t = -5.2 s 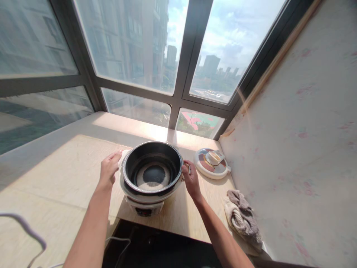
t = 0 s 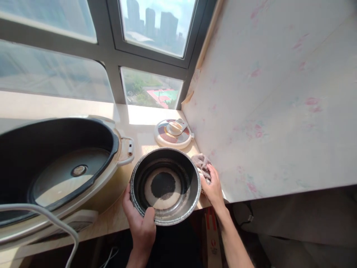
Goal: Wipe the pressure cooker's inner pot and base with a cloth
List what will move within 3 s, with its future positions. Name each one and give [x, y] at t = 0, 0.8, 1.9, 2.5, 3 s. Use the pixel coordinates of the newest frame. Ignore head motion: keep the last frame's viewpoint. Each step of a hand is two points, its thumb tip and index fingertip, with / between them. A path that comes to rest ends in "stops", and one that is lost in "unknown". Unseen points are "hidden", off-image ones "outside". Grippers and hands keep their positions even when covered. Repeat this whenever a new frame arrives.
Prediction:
grey and white cloth: [202, 168] [203, 179] [173, 172] [170, 187] [178, 187]
right hand: [203, 176]/[207, 166] [196, 174]/[197, 165] [173, 170]/[167, 155] [158, 192]/[155, 171] [175, 199]/[171, 203]

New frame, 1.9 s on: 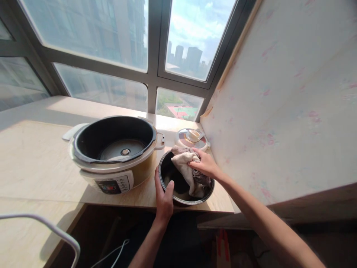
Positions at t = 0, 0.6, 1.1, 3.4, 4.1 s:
grey and white cloth: [190, 168] [184, 184] [191, 186] [168, 181] [199, 151]
right hand: [190, 163]/[187, 151] [174, 183]/[173, 166] [189, 192]/[184, 196] [172, 164]/[167, 150] [210, 144]/[210, 132]

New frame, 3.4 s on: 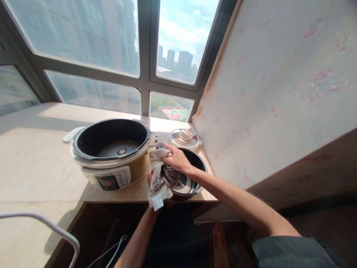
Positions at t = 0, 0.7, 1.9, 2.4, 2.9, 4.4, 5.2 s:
gold inner pot with black interior: hidden [182, 176] [181, 174] [181, 174] [178, 174] [184, 165] [184, 165]
grey and white cloth: [162, 176] [189, 147] [136, 189] [132, 195] [152, 191] [158, 188] [158, 189]
right hand: [165, 160]/[160, 148] [198, 140]/[198, 130] [135, 194]/[137, 161] [192, 173]/[200, 157] [195, 185]/[197, 177] [201, 170]/[198, 169] [203, 169]/[199, 168]

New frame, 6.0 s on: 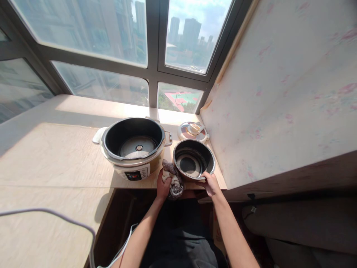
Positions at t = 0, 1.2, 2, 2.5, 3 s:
gold inner pot with black interior: [194, 160] hidden [229, 157] [229, 163] [212, 157]
grey and white cloth: [173, 179] hidden hidden [198, 190] [188, 198]

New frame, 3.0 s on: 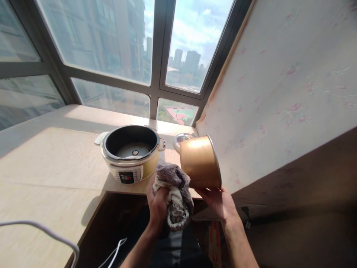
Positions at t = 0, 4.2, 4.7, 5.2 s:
gold inner pot with black interior: [200, 162] [192, 164] [188, 163] [186, 165]
grey and white cloth: [173, 196] [165, 187] [163, 190] hidden
left hand: [166, 185]/[165, 180] [160, 174]/[161, 178] [159, 182]/[157, 180] unknown
right hand: [211, 181]/[206, 176] [199, 178]/[203, 176] [195, 176]/[199, 174] [192, 177]/[196, 175]

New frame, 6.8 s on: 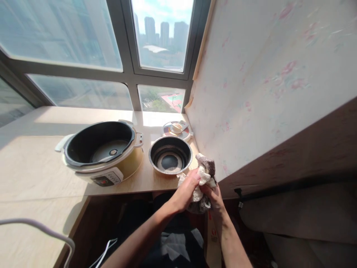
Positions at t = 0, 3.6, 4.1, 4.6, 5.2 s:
gold inner pot with black interior: [171, 157] hidden hidden [177, 148] [179, 148]
grey and white cloth: [201, 183] [215, 156] [197, 186] [205, 186] [203, 183]
right hand: [200, 183]/[199, 173] [214, 157]/[215, 149] [196, 184]/[194, 168] [205, 182]/[206, 174] [204, 179]/[207, 177]

